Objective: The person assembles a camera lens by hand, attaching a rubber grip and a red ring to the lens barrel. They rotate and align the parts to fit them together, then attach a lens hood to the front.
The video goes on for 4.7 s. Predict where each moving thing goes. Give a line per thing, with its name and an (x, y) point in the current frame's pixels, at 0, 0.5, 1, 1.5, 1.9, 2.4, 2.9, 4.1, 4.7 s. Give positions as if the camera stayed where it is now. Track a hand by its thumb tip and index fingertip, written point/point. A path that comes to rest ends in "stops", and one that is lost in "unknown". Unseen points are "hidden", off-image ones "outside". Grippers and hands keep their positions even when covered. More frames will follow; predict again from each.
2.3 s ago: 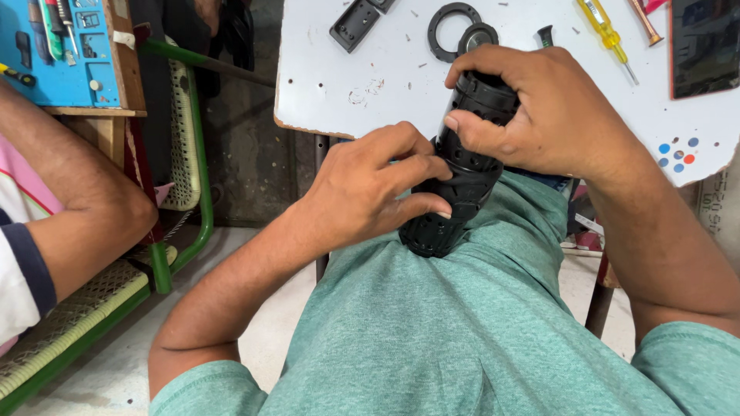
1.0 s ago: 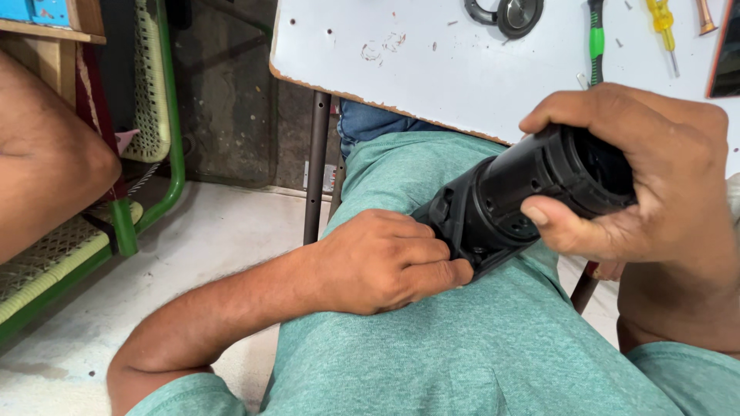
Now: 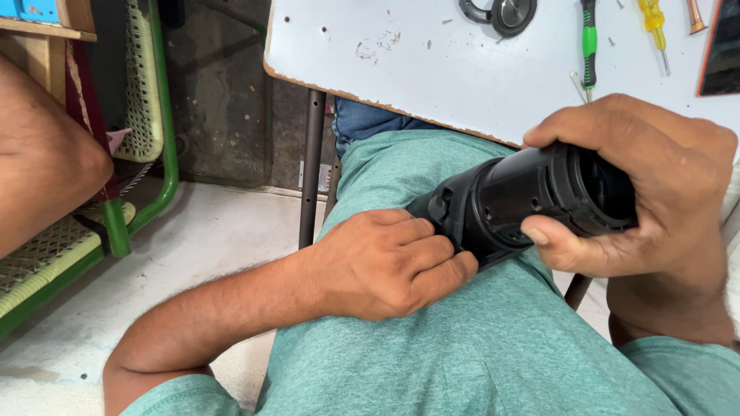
black cylindrical barrel with rubber grip: (503, 208) (499, 194) (501, 180) (494, 163) (496, 155) (496, 154) (500, 141) (496, 163) (496, 146)
left hand: (450, 273)/(465, 259) (442, 256)/(464, 234) (433, 253)/(456, 237) (432, 233)/(457, 217) (437, 225)/(464, 204) (440, 225)/(463, 205) (456, 223)/(448, 200) (451, 224)/(433, 191) (439, 210)/(438, 184)
right hand: (512, 218)/(539, 133) (509, 187)/(533, 108) (513, 171)/(529, 95) (510, 146)/(513, 80) (520, 125)/(514, 73) (517, 126)/(513, 73) (517, 159)/(528, 47) (496, 193)/(570, 78) (488, 171)/(544, 56)

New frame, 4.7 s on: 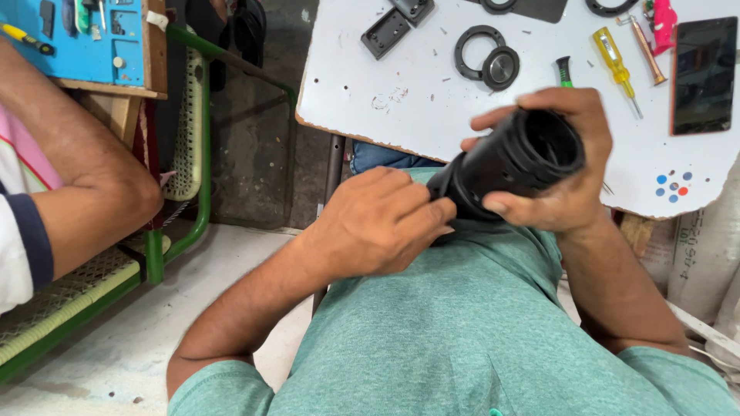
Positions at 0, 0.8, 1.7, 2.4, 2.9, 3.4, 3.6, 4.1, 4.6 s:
black cylindrical barrel with rubber grip: (491, 176) (489, 179) (454, 164) (447, 155) (433, 152) (437, 167) (433, 169) (435, 162) (437, 151)
left hand: (445, 234)/(443, 211) (444, 201)/(442, 183) (426, 152)/(409, 68) (456, 194)/(441, 100) (393, 133)/(448, 127) (454, 135)/(450, 67) (451, 121)/(446, 84) (437, 95)/(446, 95) (452, 99)/(442, 49)
right hand: (486, 197)/(525, 102) (551, 166)/(478, 88) (468, 86)/(464, 54) (470, 134)/(476, 69) (438, 229)/(473, 140) (452, 225)/(464, 153) (455, 204)/(460, 159) (459, 137)/(477, 139) (453, 185)/(485, 166)

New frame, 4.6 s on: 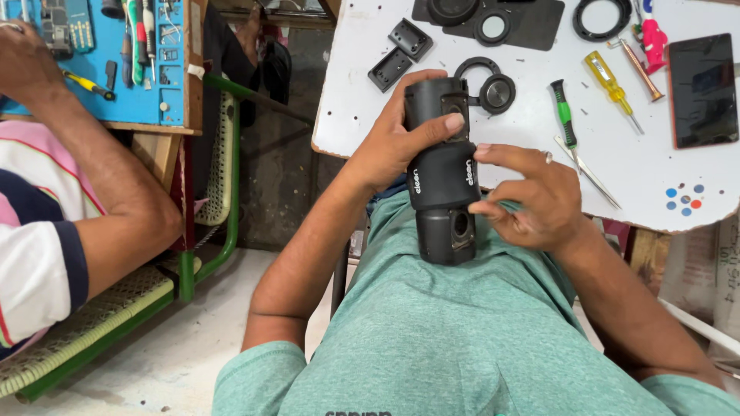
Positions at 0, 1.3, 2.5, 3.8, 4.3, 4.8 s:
black cylindrical barrel with rubber grip: (442, 172) (479, 198) (450, 188) (446, 186) (454, 183) (473, 206)
left hand: (454, 124)/(444, 80) (446, 199)/(438, 190) (464, 128)/(487, 100) (460, 117)/(459, 102) (476, 134)/(478, 95) (478, 177)/(514, 120)
right hand: (457, 204)/(487, 185) (509, 168)/(496, 115) (453, 152)/(486, 90) (461, 214)/(457, 167) (495, 191)/(499, 190) (508, 202)/(518, 217)

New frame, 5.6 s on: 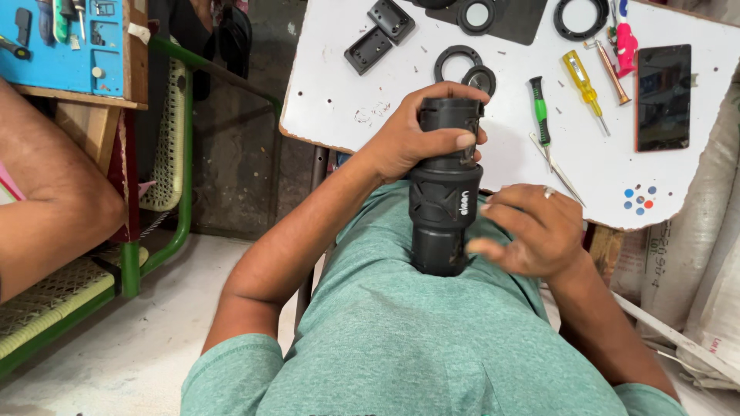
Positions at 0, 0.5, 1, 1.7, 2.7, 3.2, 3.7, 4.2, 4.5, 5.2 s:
black cylindrical barrel with rubber grip: (444, 191) (448, 187) (443, 182) (450, 185) (448, 186) (469, 175) (489, 182) (479, 180) (479, 183) (473, 200)
left hand: (471, 143)/(488, 99) (483, 129)/(483, 98) (469, 118)/(459, 111) (483, 134)/(473, 103) (463, 140)/(486, 96) (514, 116)/(471, 107) (558, 120)/(487, 100) (530, 122)/(483, 109) (519, 137)/(482, 123) (493, 162)/(505, 126)
right hand: (461, 241)/(486, 209) (460, 239)/(471, 176) (457, 230)/(470, 178) (483, 194)/(495, 194) (477, 214)/(491, 211) (484, 215)/(516, 172) (478, 231)/(525, 172) (485, 214)/(506, 181) (500, 208)/(508, 189) (498, 221)/(513, 219)

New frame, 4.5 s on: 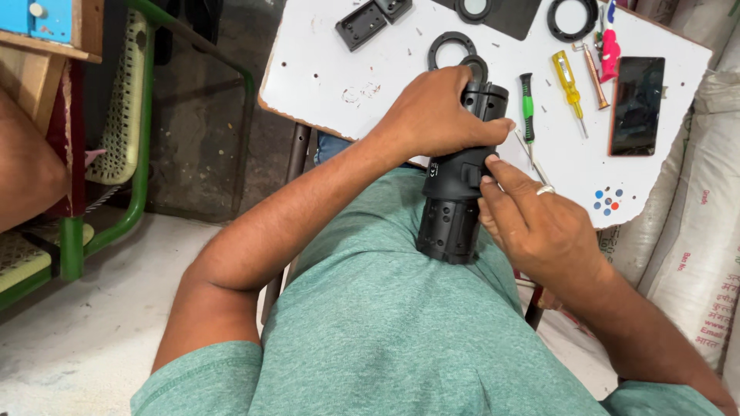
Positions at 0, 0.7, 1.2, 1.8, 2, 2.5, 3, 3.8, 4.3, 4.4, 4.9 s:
black cylindrical barrel with rubber grip: (460, 176) (453, 193) (439, 195) (442, 187) (435, 187) (407, 182) (411, 182) (399, 184) (401, 174) (402, 172) (388, 173)
left hand: (503, 132)/(466, 116) (477, 155)/(488, 121) (463, 158)/(475, 117) (464, 152)/(477, 102) (453, 152)/(482, 94) (385, 105)/(441, 83) (406, 104)/(452, 89) (395, 109)/(439, 102) (395, 91)/(438, 91) (394, 89)/(436, 88) (385, 85)/(428, 95)
right hand: (480, 202)/(490, 183) (475, 215)/(490, 213) (463, 218)/(472, 214) (456, 195)/(482, 179) (462, 201)/(472, 189) (419, 227)/(432, 181) (437, 225)/(445, 181) (423, 173)/(434, 169) (436, 165)/(442, 162) (437, 164)/(439, 162) (420, 144)/(428, 140)

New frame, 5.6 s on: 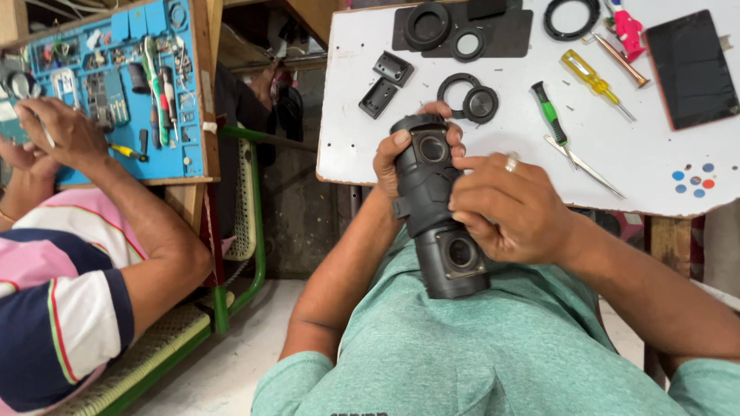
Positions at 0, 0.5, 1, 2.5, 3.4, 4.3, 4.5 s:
black cylindrical barrel with rubber grip: (434, 202) (435, 197) (445, 158) (487, 173) (507, 175) (474, 178) (468, 178)
left hand: (401, 136)/(445, 113) (419, 156)/(447, 107) (462, 121)/(424, 77) (484, 171)/(449, 89) (504, 221)/(461, 92) (494, 213)/(441, 97) (484, 231)/(437, 95)
right hand: (450, 207)/(458, 202) (463, 221)/(464, 180) (456, 197)/(485, 176) (522, 168)/(524, 134) (539, 223)/(552, 139) (496, 224)/(498, 171) (490, 222)/(490, 179)

